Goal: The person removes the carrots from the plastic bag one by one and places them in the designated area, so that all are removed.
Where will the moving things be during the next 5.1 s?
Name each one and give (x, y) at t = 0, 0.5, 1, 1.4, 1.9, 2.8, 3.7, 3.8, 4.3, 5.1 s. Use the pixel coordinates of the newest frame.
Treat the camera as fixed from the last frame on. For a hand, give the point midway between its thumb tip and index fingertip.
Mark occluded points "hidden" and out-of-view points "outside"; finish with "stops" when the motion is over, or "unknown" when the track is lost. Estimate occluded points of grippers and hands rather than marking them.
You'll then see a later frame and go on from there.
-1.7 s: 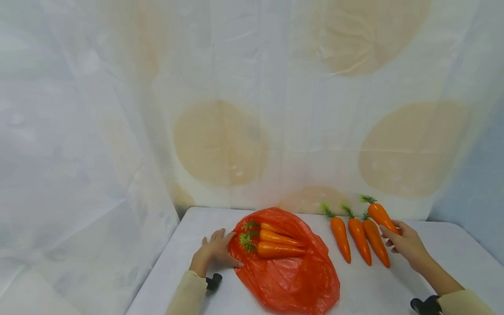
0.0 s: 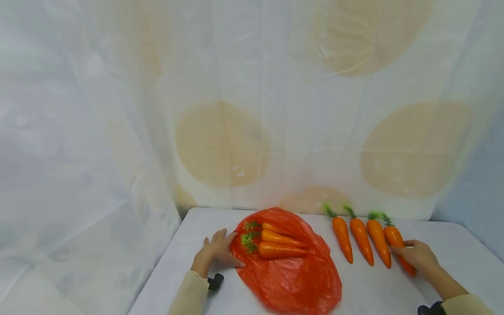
right hand: (402, 249) (403, 248) (407, 244) (412, 238) (403, 227) (360, 225) (325, 224) (321, 224) (302, 225) (283, 236)

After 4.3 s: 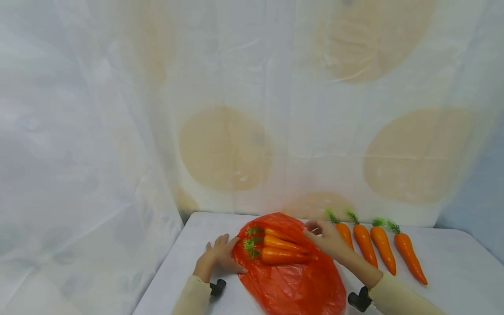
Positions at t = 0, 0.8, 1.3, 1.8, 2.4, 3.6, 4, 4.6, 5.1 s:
orange carrot with green top: (281, 256) (281, 256) (281, 256) (281, 257) (279, 260) (279, 238) (295, 223) (315, 220) (333, 229)
right hand: (305, 231) (286, 242) (284, 247) (283, 249) (281, 265) (280, 241) (295, 229) (308, 222) (327, 230)

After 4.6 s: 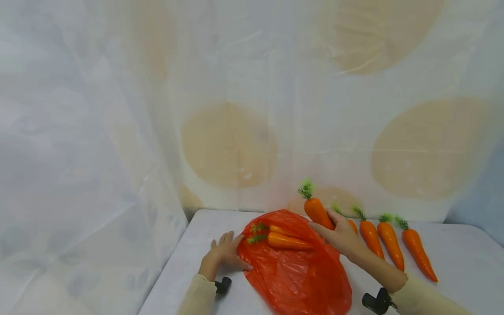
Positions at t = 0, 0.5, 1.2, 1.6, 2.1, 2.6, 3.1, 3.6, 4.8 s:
orange carrot with green top: (320, 217) (339, 226) (354, 249) (356, 262) (355, 267) (356, 268) (357, 269) (358, 272) (361, 278)
right hand: (314, 220) (333, 227) (349, 248) (351, 260) (348, 267) (350, 267) (350, 268) (352, 271) (356, 268)

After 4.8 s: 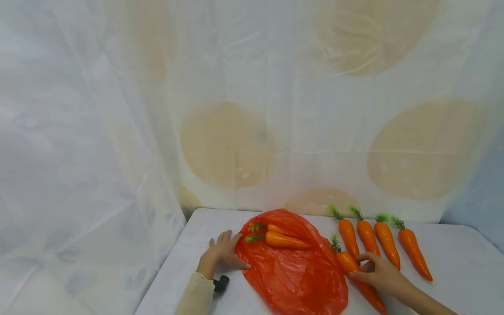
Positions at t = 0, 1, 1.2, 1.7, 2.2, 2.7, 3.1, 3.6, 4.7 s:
orange carrot with green top: (358, 276) (355, 262) stops
right hand: (353, 267) (346, 237) (337, 232) (315, 227) (295, 231) (288, 237) (288, 243) (283, 249) (282, 252)

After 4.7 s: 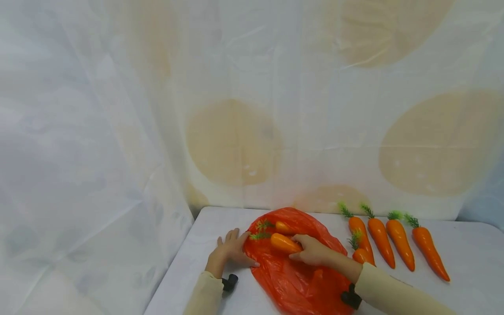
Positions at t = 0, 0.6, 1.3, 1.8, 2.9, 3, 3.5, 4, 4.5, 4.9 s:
orange carrot with green top: (289, 246) (292, 252) (291, 238) (295, 228) (298, 226) (300, 226) (308, 224) (311, 227) (318, 229) (327, 229)
right hand: (290, 251) (294, 256) (289, 242) (294, 232) (297, 233) (298, 232) (305, 229) (309, 233) (315, 233) (323, 233)

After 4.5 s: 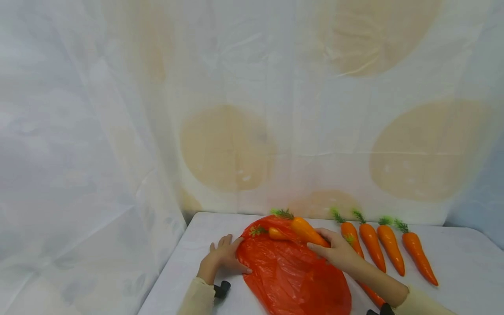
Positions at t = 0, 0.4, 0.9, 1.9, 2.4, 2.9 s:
orange carrot with green top: (310, 234) (319, 234) (326, 239) (345, 248) (358, 253) (369, 254)
right hand: (307, 238) (315, 238) (324, 245) (343, 253) (356, 256) (368, 260)

